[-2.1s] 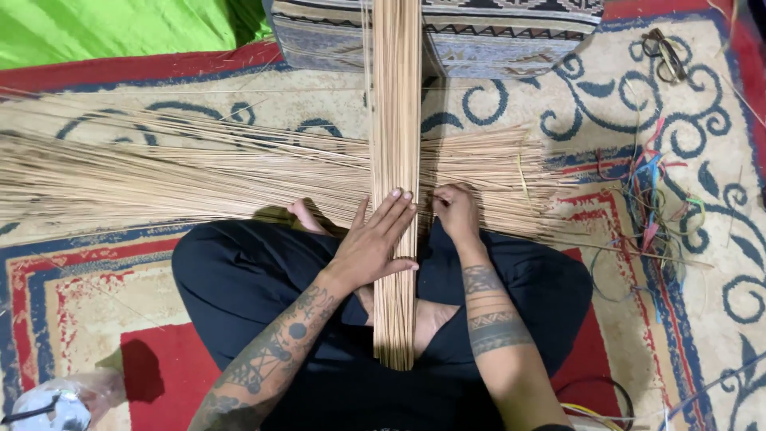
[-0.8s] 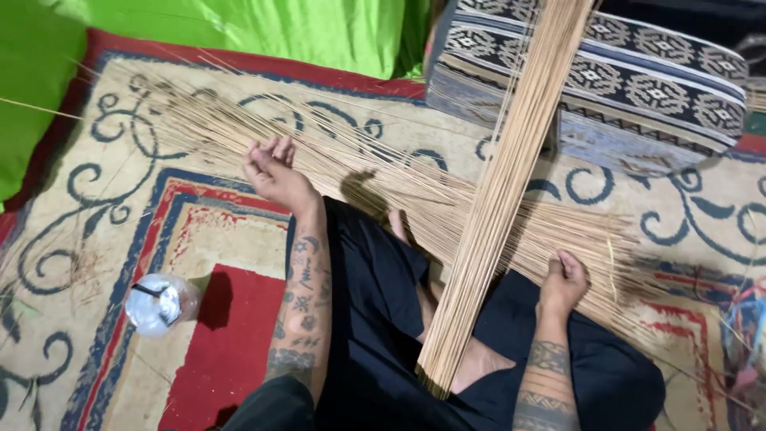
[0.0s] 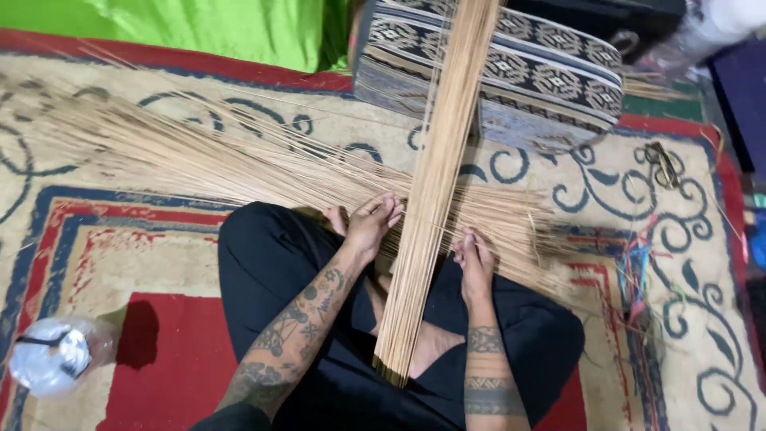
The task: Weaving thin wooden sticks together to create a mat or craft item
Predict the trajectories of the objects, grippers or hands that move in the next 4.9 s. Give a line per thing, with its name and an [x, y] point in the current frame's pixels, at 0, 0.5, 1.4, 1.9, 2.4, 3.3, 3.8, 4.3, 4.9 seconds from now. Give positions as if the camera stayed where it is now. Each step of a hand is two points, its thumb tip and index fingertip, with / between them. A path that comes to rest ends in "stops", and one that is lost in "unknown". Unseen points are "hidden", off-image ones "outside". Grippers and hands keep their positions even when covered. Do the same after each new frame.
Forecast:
thin wooden stick: [389, 212] [395, 194] [373, 193] [370, 193] [371, 202] [357, 206] [358, 202] [346, 201] [325, 193]
left hand: [392, 199]/[393, 193] [327, 185]/[347, 183] [322, 168]/[324, 167] [331, 176]/[336, 174] [351, 190]/[354, 188] [330, 189]/[333, 188] [326, 189]/[330, 183] [331, 188]/[336, 182] [322, 181]/[321, 179]
right hand: [469, 237]/[465, 228] [505, 242]/[499, 238] [548, 255]/[543, 252] [502, 242]/[493, 239] [488, 245]/[485, 244] [497, 260]/[493, 257] [490, 258]/[489, 256] [490, 258]/[487, 257] [498, 259]/[493, 257]

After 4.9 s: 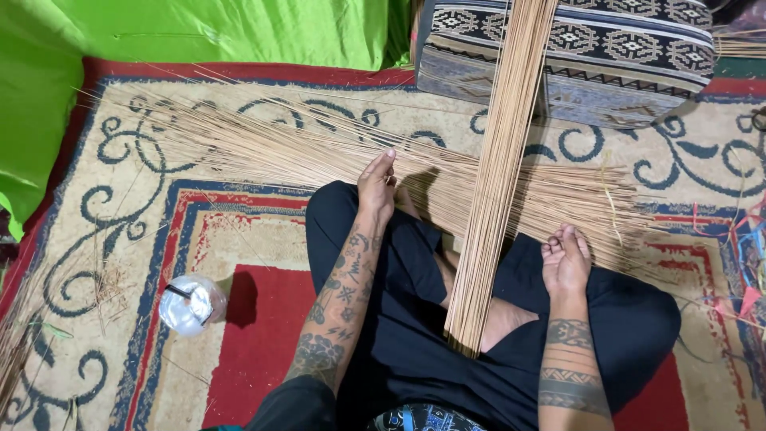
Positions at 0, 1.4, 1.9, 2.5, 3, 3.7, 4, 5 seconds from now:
thin wooden stick: [395, 165] [430, 181] [424, 186] [419, 180] [418, 180] [412, 178] [404, 176] [396, 188]
left hand: [393, 153]/[392, 152] [416, 170]/[418, 178] [440, 189]/[443, 183] [428, 178]/[429, 178] [418, 172]/[422, 176] [416, 174]/[418, 170] [386, 167]/[387, 159] [462, 215]/[468, 192]
right hand: [570, 225]/[564, 224] [563, 228]/[556, 225] [531, 233]/[526, 227] [565, 227]/[556, 222] [574, 228]/[562, 224] [568, 230]/[565, 228] [548, 238]/[537, 237] [549, 251]/[536, 246]

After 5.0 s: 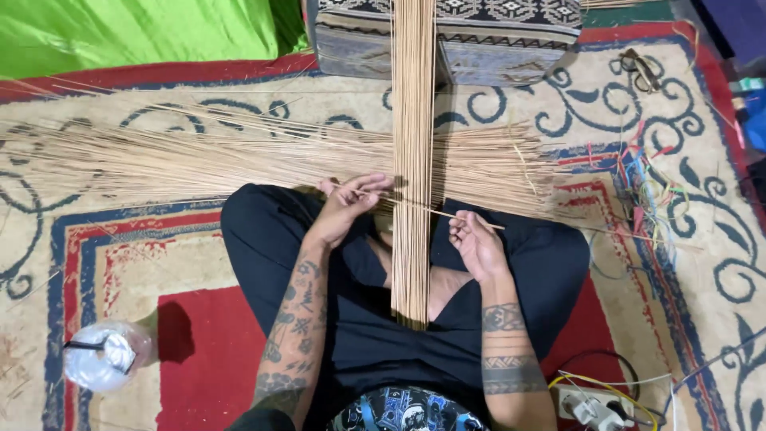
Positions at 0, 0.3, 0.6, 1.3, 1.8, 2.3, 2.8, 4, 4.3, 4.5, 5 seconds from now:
thin wooden stick: [311, 181] [267, 215] [273, 166] [593, 114] [601, 196] [453, 209] [403, 196] [322, 196] [338, 189] [333, 194] [298, 189]
left hand: [381, 196]/[383, 173] [352, 205]/[363, 204] [321, 174]/[330, 160] [427, 195]/[422, 182] [383, 195]/[383, 188] [231, 193]/[227, 187] [329, 187]/[331, 183] [364, 192]/[375, 192] [316, 184]/[326, 182] [342, 189]/[351, 190] [305, 193]/[289, 189]
right hand: [471, 214]/[459, 211] [448, 213]/[457, 212] [419, 262]/[414, 256] [428, 193]/[440, 188] [473, 196]/[466, 196] [569, 193]/[557, 192] [487, 192]/[455, 192] [480, 198]/[465, 190] [556, 204]/[543, 191] [526, 199]/[512, 192] [539, 197]/[534, 199]

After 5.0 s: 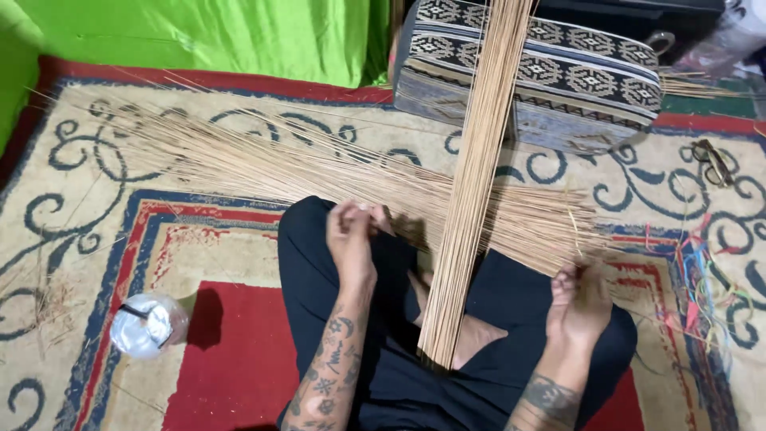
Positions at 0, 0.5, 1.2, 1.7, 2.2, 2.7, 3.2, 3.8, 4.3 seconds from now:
thin wooden stick: [359, 206] [396, 216] [389, 219] [367, 204] [376, 205] [400, 198] [414, 178] [413, 187] [402, 201]
left hand: [366, 211]/[352, 204] [455, 240]/[462, 238] [425, 233]/[433, 223] [415, 243]/[416, 250] [417, 215]/[420, 223] [442, 206]/[443, 211] [439, 179]/[438, 186] [437, 196]/[437, 202] [446, 211]/[444, 222]
right hand: [592, 265]/[587, 265] [511, 250]/[508, 243] [472, 247]/[472, 254] [475, 272]/[477, 271] [499, 255]/[502, 257] [491, 220]/[488, 217] [549, 210]/[547, 214] [517, 223]/[514, 226] [513, 229]/[515, 240]

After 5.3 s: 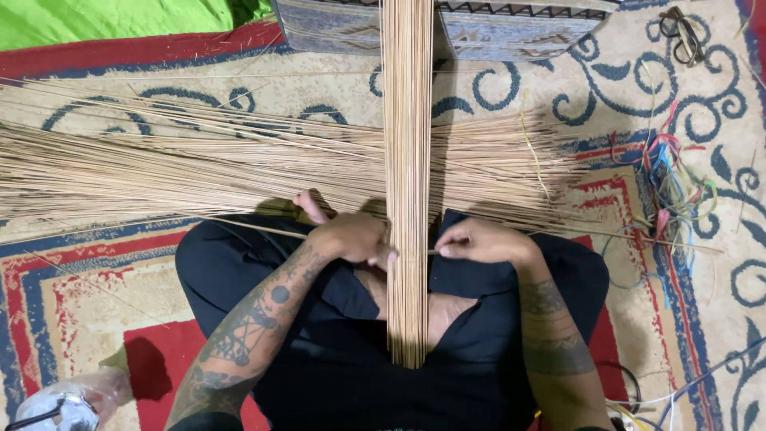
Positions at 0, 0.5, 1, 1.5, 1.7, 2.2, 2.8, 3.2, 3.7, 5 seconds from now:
thin wooden stick: [299, 235] [314, 195] [311, 158] [316, 204] [354, 200] [480, 43] [409, 116] hidden hidden hidden
left hand: [381, 259]/[373, 264] [391, 204]/[387, 211] [363, 164]/[362, 163] [371, 204]/[366, 207] [353, 197]/[360, 197] [420, 295]/[418, 307] [409, 307]/[397, 301] [413, 306]/[395, 302] [364, 181]/[366, 176] [407, 219]/[409, 214]
right hand: [440, 249]/[436, 250] [423, 197]/[427, 202] [460, 175]/[459, 171] [455, 197]/[462, 178] [523, 193]/[547, 187] [447, 174]/[430, 160] [403, 202]/[414, 206] [453, 193]/[445, 197] [440, 193]/[441, 187] [498, 217]/[496, 205]

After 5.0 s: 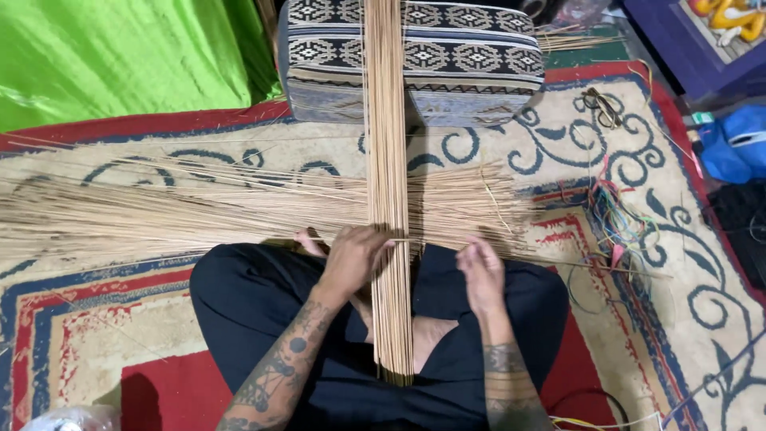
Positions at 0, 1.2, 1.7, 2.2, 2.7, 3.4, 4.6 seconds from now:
thin wooden stick: [359, 239] [378, 279] [318, 215] [364, 225] [483, 306] [456, 283] [387, 360]
left hand: [391, 243]/[392, 241] [407, 288]/[408, 283] [236, 211]/[207, 175] [249, 202]/[238, 194] [324, 226]/[323, 222] [295, 214]/[299, 207] [323, 220]/[336, 223]
right hand: [469, 247]/[467, 237] [435, 267]/[417, 262] [545, 267]/[532, 276] [500, 241]/[492, 245] [364, 236]/[349, 231] [378, 250]/[361, 248] [328, 271]/[317, 269]

